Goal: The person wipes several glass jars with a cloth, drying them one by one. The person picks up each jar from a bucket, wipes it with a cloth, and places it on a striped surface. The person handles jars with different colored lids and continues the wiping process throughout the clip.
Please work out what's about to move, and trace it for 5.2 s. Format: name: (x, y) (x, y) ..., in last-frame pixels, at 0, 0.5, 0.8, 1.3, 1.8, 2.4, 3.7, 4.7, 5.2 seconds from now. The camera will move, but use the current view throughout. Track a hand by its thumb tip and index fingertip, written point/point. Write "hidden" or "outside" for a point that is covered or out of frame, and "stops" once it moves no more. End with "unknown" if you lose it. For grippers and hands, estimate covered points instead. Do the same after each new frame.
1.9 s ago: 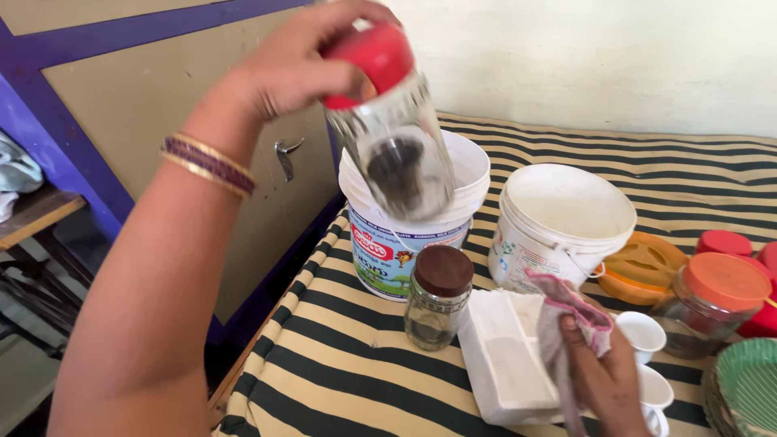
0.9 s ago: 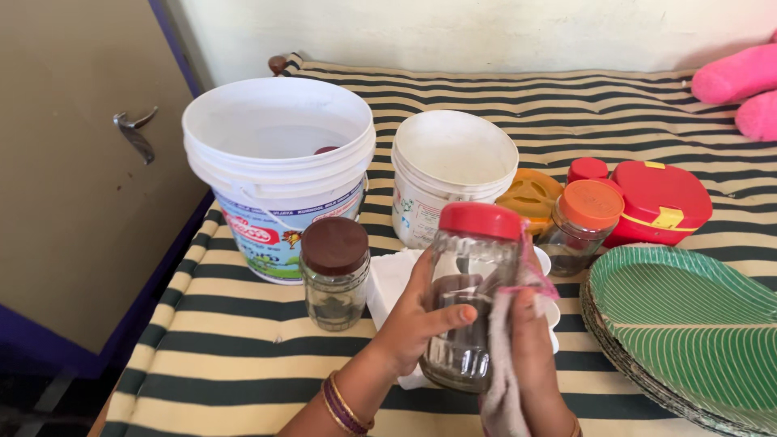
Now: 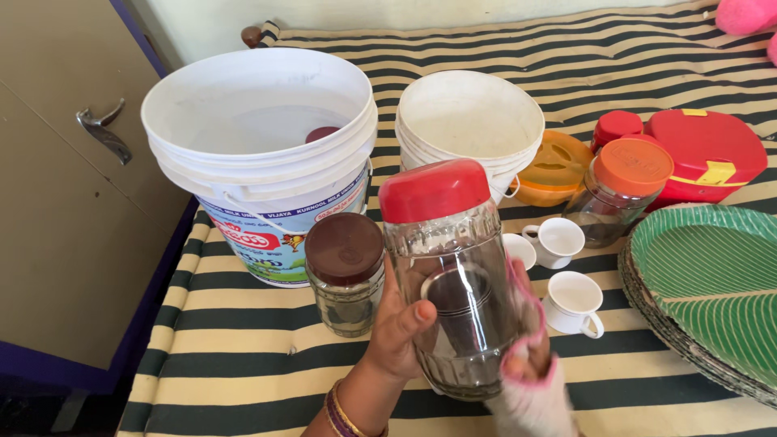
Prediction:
glass jar with red lid: (452, 282) (496, 279) (503, 309) (496, 289) (503, 317) (423, 282) (537, 325) (525, 321) (474, 318)
pink-edged wiping cloth: (532, 370) (516, 344) (548, 374) (551, 376) (537, 417) (536, 385) (722, 301) (603, 373) (548, 317)
left hand: (424, 309)/(425, 226) (480, 325)/(462, 229) (499, 358)/(487, 248) (461, 291)/(473, 238) (513, 404)/(496, 258) (464, 344)/(419, 264) (550, 406)/(508, 265) (523, 376)/(491, 262) (509, 349)/(498, 269)
right hand: (507, 370)/(515, 256) (496, 375)/(502, 305) (520, 361)/(560, 250) (525, 355)/(555, 233) (556, 376)/(545, 254) (528, 299)/(476, 275) outside (641, 345)/(579, 259) (532, 338)/(530, 306)

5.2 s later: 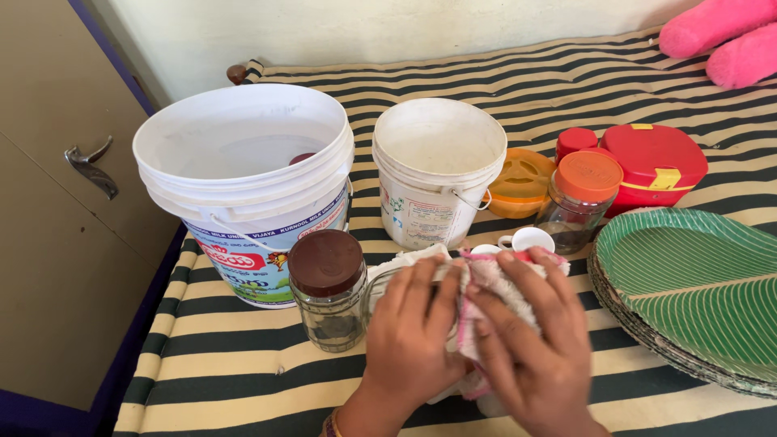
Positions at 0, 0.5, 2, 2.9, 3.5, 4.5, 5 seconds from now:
glass jar with red lid: (435, 310) (471, 321) (469, 304) (500, 344) (399, 280) (439, 300) (167, 271)
pink-edged wiping cloth: (498, 303) (588, 355) (534, 384) (598, 368) (501, 360) (574, 344) (565, 308)
left hand: (470, 338)/(453, 263) (481, 363)/(467, 274) (497, 348)/(430, 256) (514, 393)/(460, 283) (418, 327)/(390, 247) (430, 327)/(422, 248) (205, 280)/(85, 258)
right hand: (485, 324)/(482, 294) (572, 279)/(517, 279) (536, 234)/(509, 209) (568, 270)/(498, 261) (452, 306)/(463, 265) (554, 276)/(578, 253) (536, 256)/(557, 238)

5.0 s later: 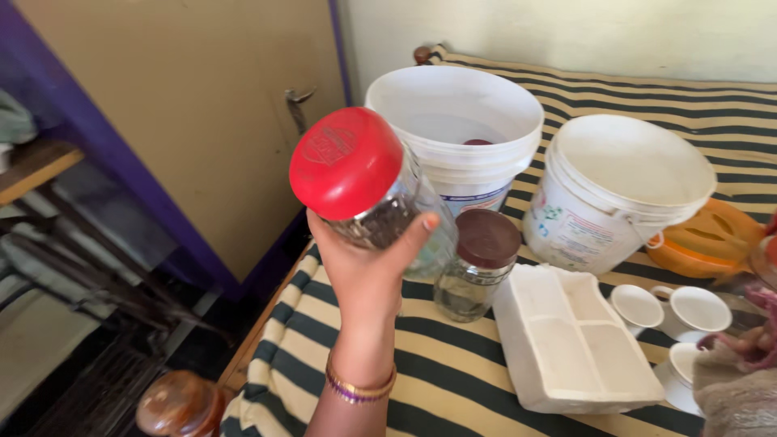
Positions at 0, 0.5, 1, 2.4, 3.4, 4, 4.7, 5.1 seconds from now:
glass jar with red lid: (379, 200) (395, 258) (398, 255) (396, 261) stops
labelled glass jar with maroon lid: (478, 143) (478, 143) (478, 143) (478, 143) (487, 143) (490, 101) (496, 22) (644, 236)
pink-edged wiping cloth: (738, 388) (768, 393) outside (743, 376) outside (739, 403) (752, 391) outside
left hand: (431, 216)/(345, 171) (433, 274)/(366, 233) (435, 276)/(373, 233) (467, 182)/(476, 161) (487, 178)/(488, 149) (481, 180)/(487, 168) (486, 35)/outside (638, 191)/(585, 126)
right hand: (722, 319)/(755, 312) (736, 324)/(768, 316) outside (736, 328)/(730, 307) outside (698, 315)/(700, 313) (725, 307)/(724, 312) outside

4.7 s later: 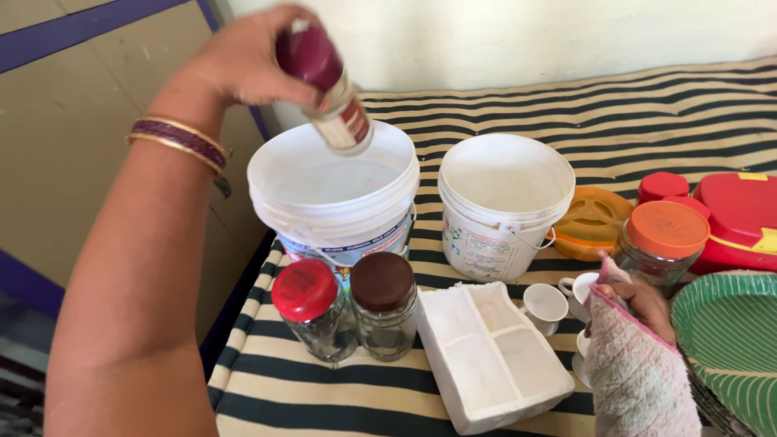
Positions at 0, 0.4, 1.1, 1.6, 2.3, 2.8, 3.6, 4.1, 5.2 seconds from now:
labelled glass jar with maroon lid: (325, 91) (459, 263) (513, 312) (511, 321) (489, 356) (497, 338) (485, 313) (523, 353) (519, 317)
pink-edged wiping cloth: (636, 364) (690, 385) (532, 368) (564, 350) (552, 431) (551, 349) (549, 335) (603, 360) (594, 347)
left hand: (316, 105)/(318, 36) (434, 230)/(406, 171) (495, 313)/(487, 256) (535, 353)/(493, 266) (476, 374)/(451, 223) (539, 367)/(463, 273) (515, 332)/(520, 298) (538, 349)/(548, 322) (531, 363)/(519, 280)
right hand: (599, 291)/(603, 295) (623, 304)/(624, 288) (513, 362)/(553, 305) (516, 388)/(563, 326) (553, 435)/(491, 351) (538, 337)/(522, 323) (519, 364)/(527, 334) (643, 311)/(614, 306) (562, 376)/(577, 321)

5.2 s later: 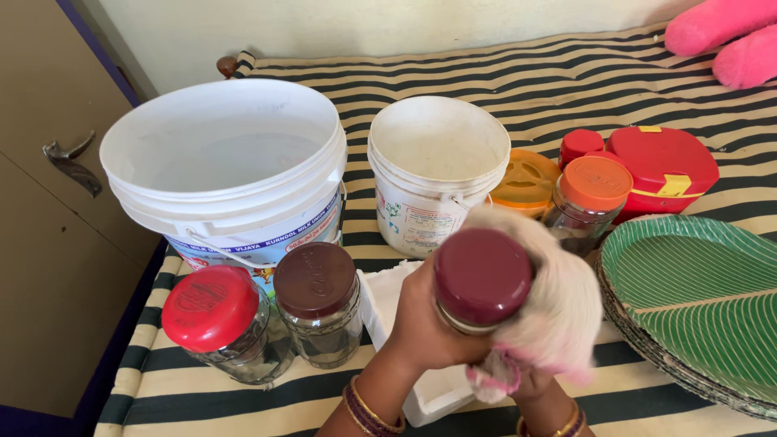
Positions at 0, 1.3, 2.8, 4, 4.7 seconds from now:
labelled glass jar with maroon lid: (480, 288) (499, 311) (432, 271) (418, 286) (417, 277)
pink-edged wiping cloth: (549, 303) (539, 317) (481, 342) (491, 315) (476, 315)
left hand: (504, 336)/(477, 248) (500, 309)/(493, 255) (465, 306)/(404, 222) (459, 307)/(406, 242) (457, 301)/(415, 238)
right hand: (526, 339)/(527, 280) (549, 306)/(532, 259) (495, 316)/(475, 293) (485, 308)/(490, 274) (468, 314)/(465, 280)

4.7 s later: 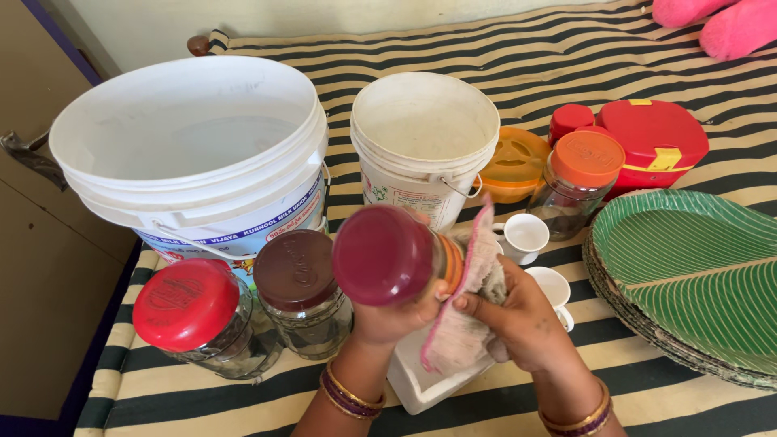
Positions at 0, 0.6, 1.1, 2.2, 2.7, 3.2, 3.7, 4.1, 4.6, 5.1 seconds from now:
labelled glass jar with maroon lid: (407, 261) (449, 282) (485, 301) (489, 282) (445, 292) (484, 297) (422, 288) (423, 286) (412, 270) (441, 257)
pink-edged wiping cloth: (469, 297) (468, 285) (542, 289) (544, 267) (501, 311) (524, 357) (492, 344) (484, 333) (473, 325) (509, 356)
left hand: (448, 285)/(403, 220) (506, 310)/(495, 253) (512, 312)/(496, 257) (512, 306)/(459, 236) (500, 310)/(487, 255) (531, 332)/(468, 245) (474, 305)/(415, 232) (474, 309)/(422, 235) (458, 290)/(407, 226) (423, 292)/(423, 208)
right hand: (461, 297)/(457, 263) (468, 342)/(475, 293) (569, 266)/(538, 246) (551, 281)/(514, 248) (513, 347)/(508, 287) (530, 283)/(491, 259) (495, 254)/(458, 258) (502, 264)/(469, 253) (496, 268)/(468, 256) (497, 270)/(436, 277)

